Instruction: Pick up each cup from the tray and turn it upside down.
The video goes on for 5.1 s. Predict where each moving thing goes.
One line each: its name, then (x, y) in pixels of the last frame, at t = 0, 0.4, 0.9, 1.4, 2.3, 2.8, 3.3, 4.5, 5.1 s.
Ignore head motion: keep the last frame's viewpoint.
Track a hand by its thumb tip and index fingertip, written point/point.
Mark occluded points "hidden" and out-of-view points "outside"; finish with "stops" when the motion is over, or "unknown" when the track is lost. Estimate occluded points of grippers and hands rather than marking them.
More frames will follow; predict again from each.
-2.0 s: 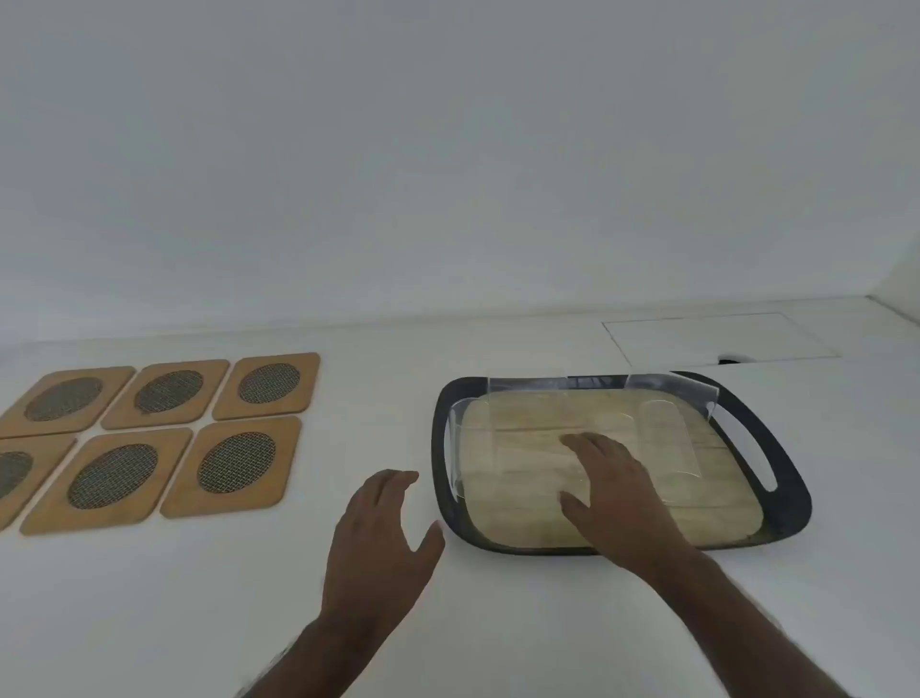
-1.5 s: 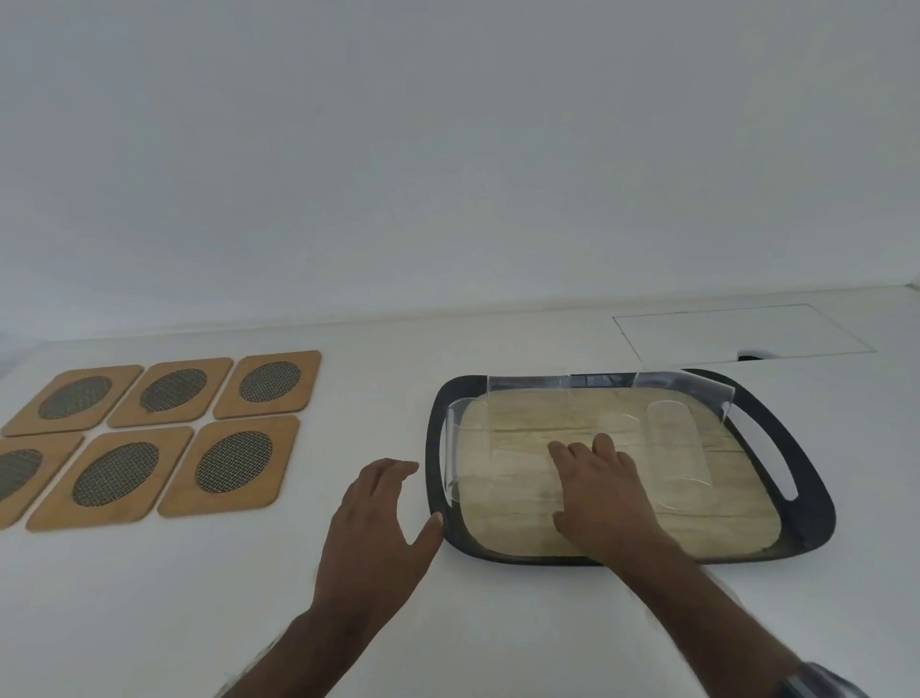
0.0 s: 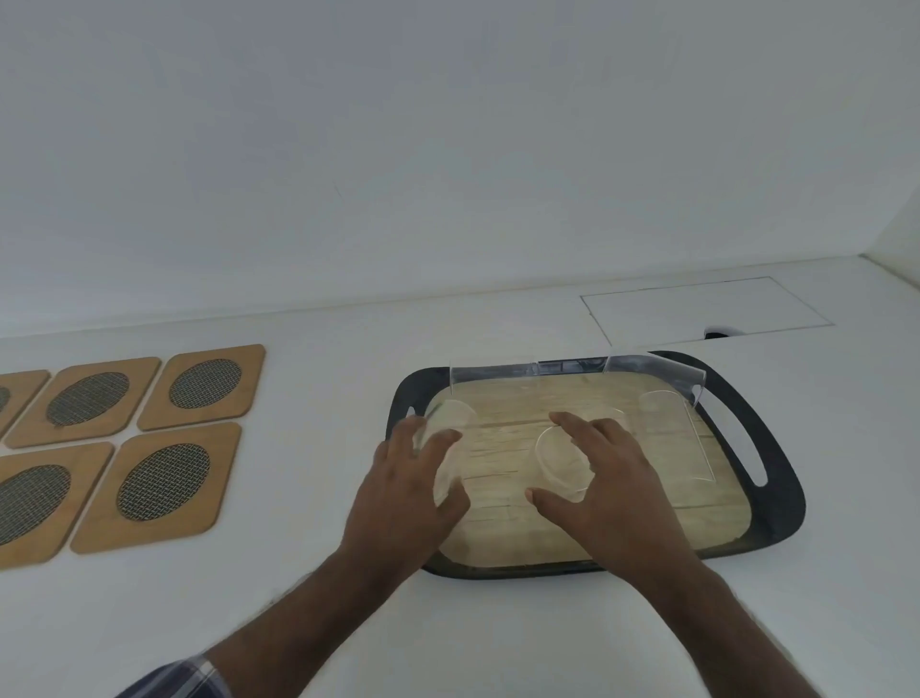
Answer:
clear glass cup: (443, 443) (426, 457) (444, 473) (457, 475) (457, 480) (454, 480) stops
clear glass cup: (562, 461) (554, 459) (557, 466) (551, 474) (548, 484) stops
clear glass cup: (595, 425) (595, 425) (595, 425) (595, 425) (597, 471) (597, 458) (611, 387) (589, 327) (566, 396)
left hand: (462, 483)/(456, 434) (449, 475)/(422, 414) (472, 493)/(450, 432) (485, 498)/(465, 429) (482, 516)/(464, 429) (485, 518)/(467, 430) (478, 473)/(432, 384) (501, 300)/(462, 286) (467, 408)/(465, 348)
right hand: (529, 490)/(551, 408) (521, 487)/(540, 406) (524, 492)/(544, 408) (518, 501)/(536, 415) (555, 428)/(576, 396) (543, 429)/(572, 399) (581, 342)/(641, 294) (615, 319)/(633, 296) (583, 379)/(591, 375)

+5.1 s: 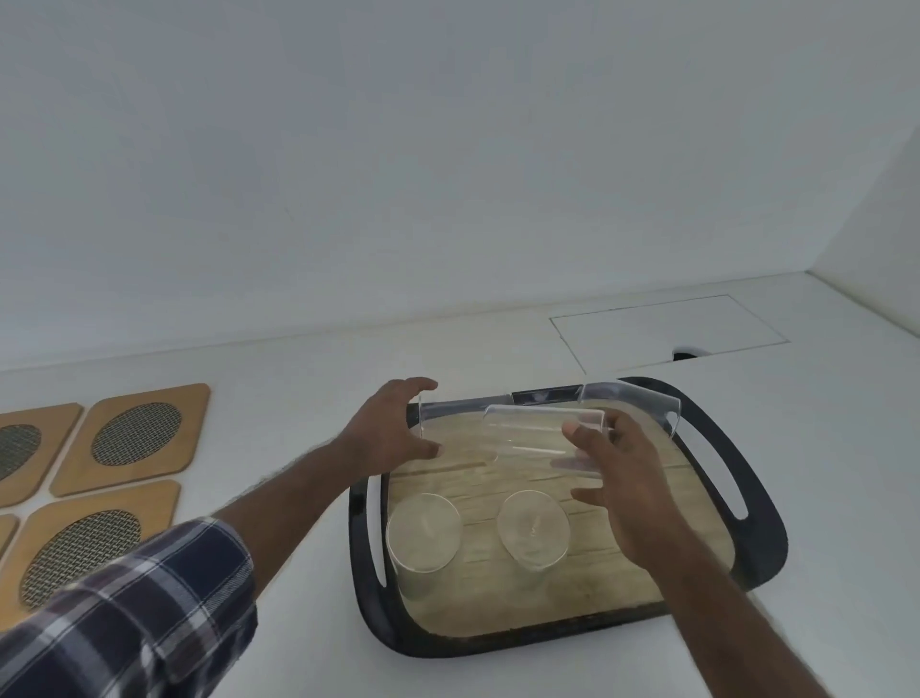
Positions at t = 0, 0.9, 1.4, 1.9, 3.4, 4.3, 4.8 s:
clear glass cup: (546, 438) (550, 440) (565, 424) (544, 428) (534, 438) stops
clear glass cup: (463, 417) (422, 412) (430, 426) stops
clear glass cup: (655, 486) (655, 486) (655, 486) (655, 486) (616, 464) (629, 456) (628, 460)
left hand: (440, 451)/(435, 384) (441, 428)/(435, 368) (445, 449)/(448, 395) (444, 450)/(439, 401) (442, 453)/(431, 401) stops
right hand: (566, 425)/(572, 416) (551, 426)/(573, 401) (546, 433)/(577, 378) (515, 444)/(549, 381) (592, 492)/(616, 414) (595, 487)/(628, 411) (643, 426)/(674, 379)

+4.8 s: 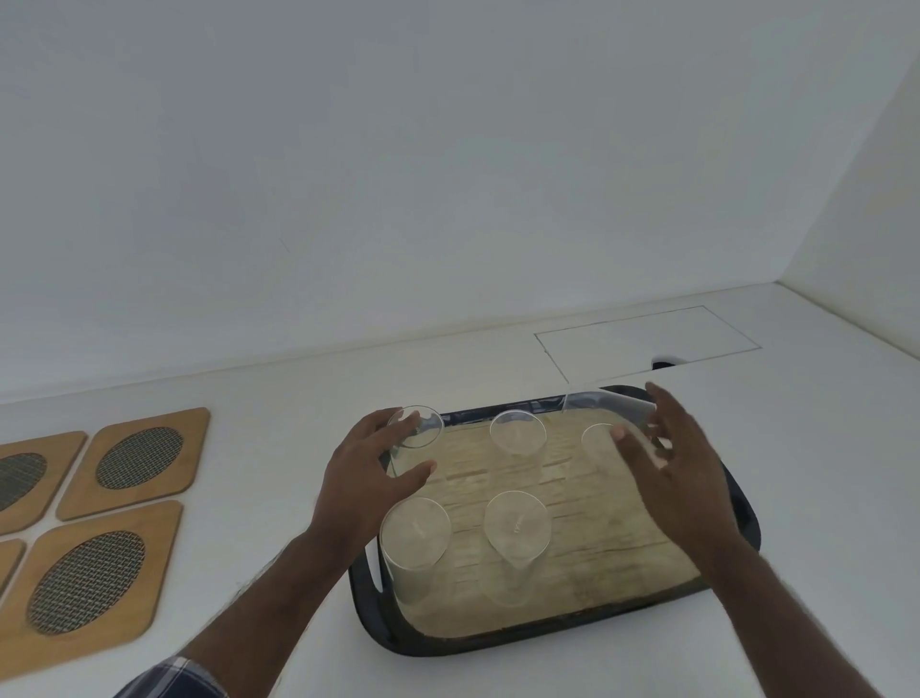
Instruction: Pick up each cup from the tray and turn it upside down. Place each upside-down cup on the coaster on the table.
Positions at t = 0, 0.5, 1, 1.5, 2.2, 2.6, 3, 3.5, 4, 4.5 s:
clear glass cup: (415, 547) (415, 547) (415, 547) (415, 547) (415, 547) (415, 547) (415, 547) (425, 542) (396, 547) (341, 558)
clear glass cup: (516, 540) (516, 540) (516, 540) (516, 540) (516, 540) (516, 540) (516, 540) (516, 535) (509, 530) (502, 526)
clear glass cup: (609, 407) (596, 401) (595, 388) (618, 382) (610, 396) stops
left hand: (430, 467)/(418, 415) (433, 467)/(417, 415) (430, 469)/(416, 416) (430, 468)/(417, 416) (432, 469)/(420, 418) (431, 472)/(418, 406) (420, 492)/(402, 443) (467, 572)/(435, 483) (438, 593)/(403, 507) (363, 592)/(300, 518)
right hand: (613, 427)/(641, 383) (589, 418)/(586, 375) (584, 410)/(597, 373) (600, 412)/(628, 373) (603, 428)/(617, 386) (646, 401)/(665, 374) (652, 419)/(668, 390) (491, 545)/(533, 467) (477, 561)/(521, 487) (471, 565)/(517, 485)

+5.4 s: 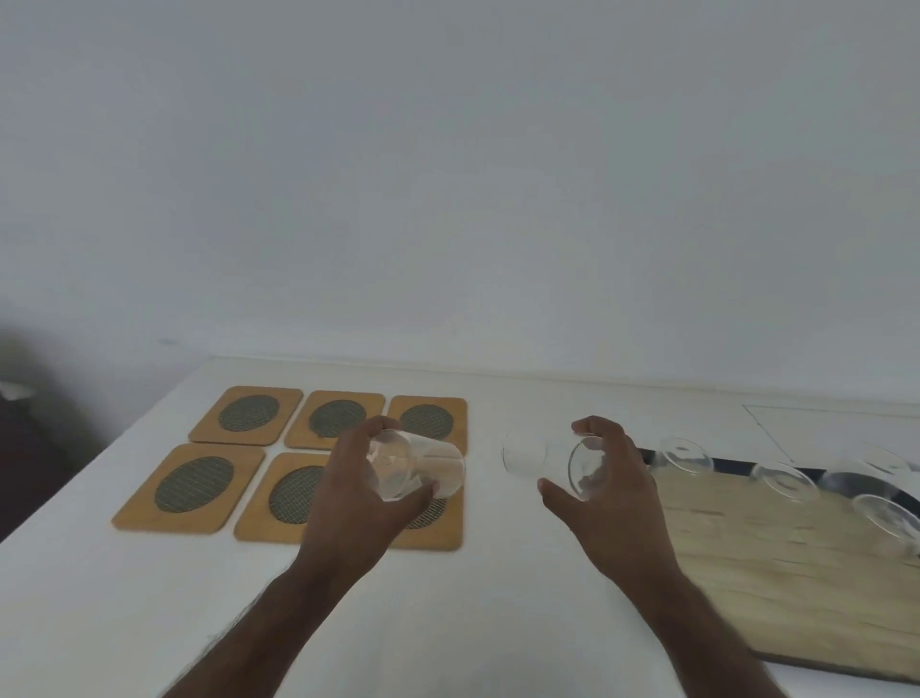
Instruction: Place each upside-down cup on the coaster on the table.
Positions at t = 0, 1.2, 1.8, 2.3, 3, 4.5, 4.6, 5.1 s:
clear glass cup: (414, 466) (158, 451) (168, 451) (179, 457) stops
clear glass cup: (558, 462) (347, 428) (294, 421) (266, 395) (239, 382) (240, 389) stops
left hand: (434, 493)/(400, 431) (179, 460)/(143, 412) (192, 460)/(151, 423) (200, 480)/(165, 457) (203, 478)/(171, 464) (197, 497)/(122, 476) (181, 498)/(116, 491) (431, 512)/(403, 489)
right hand: (544, 488)/(570, 431) (325, 452)/(340, 400) (273, 438)/(285, 388) (251, 412)/(266, 367) (215, 383)/(238, 343) (388, 437)/(417, 408) (415, 445)/(443, 416) (589, 479)/(594, 473)

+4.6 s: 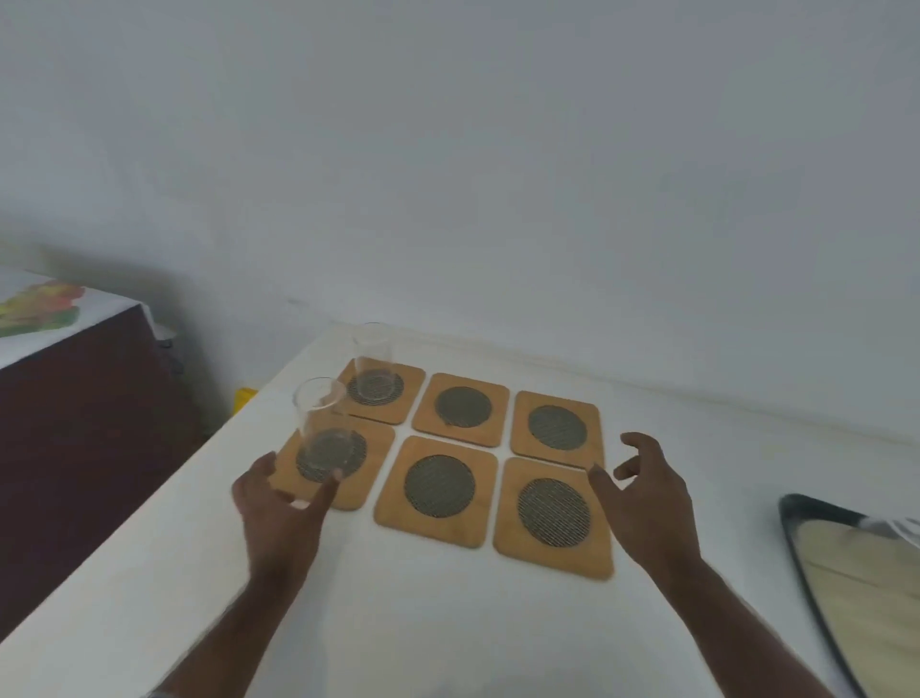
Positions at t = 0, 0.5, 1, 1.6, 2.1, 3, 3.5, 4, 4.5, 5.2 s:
clear glass cup: hidden outside outside outside outside outside (777, 530) (637, 504) (586, 481) (518, 419)
clear glass cup: hidden (908, 548) (908, 548) (908, 548) (912, 554) (814, 518) (595, 495) (461, 468) (445, 455) (443, 460)
left hand: (338, 475)/(276, 456) (620, 550)/(587, 516) outside/(905, 534) outside outside (858, 571)/(792, 458) (631, 533)/(590, 451) (490, 500)/(459, 430) (469, 484)/(444, 419) (454, 501)/(426, 456)
right hand: (593, 466)/(622, 436) (826, 552)/(829, 543) outside outside outside outside (739, 558)/(806, 502) (602, 523)/(659, 467) (556, 498)/(604, 446) (489, 440)/(529, 397)

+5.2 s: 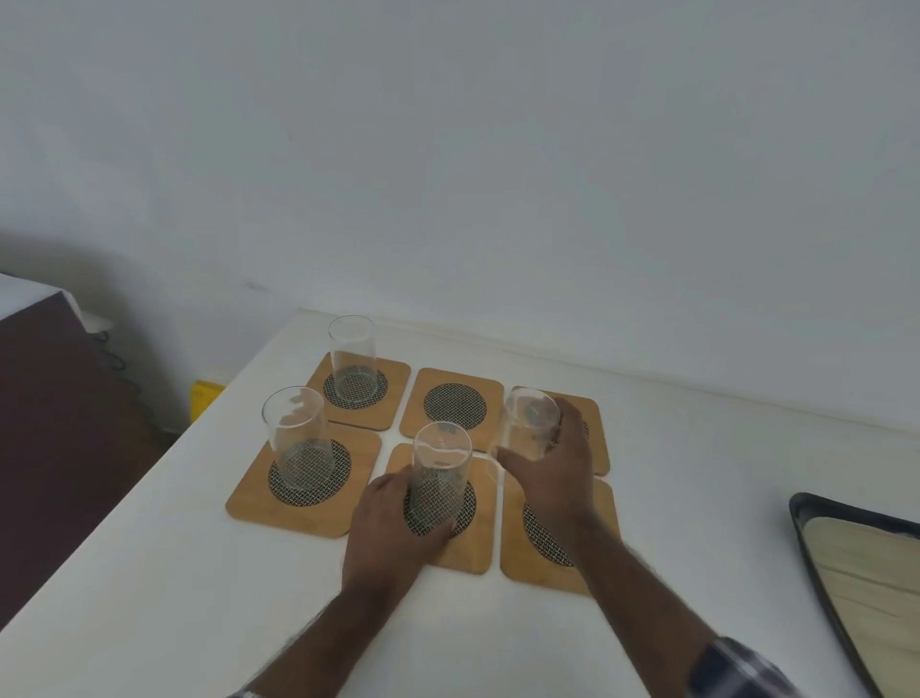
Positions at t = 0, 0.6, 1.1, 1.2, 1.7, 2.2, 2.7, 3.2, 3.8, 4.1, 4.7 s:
clear glass cup: (523, 429) (466, 379) (460, 373) (461, 373) (458, 376) (458, 376) (458, 376) (458, 376) hidden hidden hidden
left hand: (454, 522)/(418, 470) (454, 518)/(419, 467) (452, 517)/(418, 469) (452, 518)/(418, 468) (454, 515)/(417, 463) (468, 535)/(406, 459) (564, 550)/(515, 507) (840, 622)/(805, 554) outside outside outside
right hand: (492, 454)/(536, 404) (444, 390)/(485, 352) (437, 387)/(476, 352) (435, 392)/(478, 356) (483, 427)/(524, 393) (550, 473)/(595, 435) (668, 512)/(696, 491) outside outside outside outside

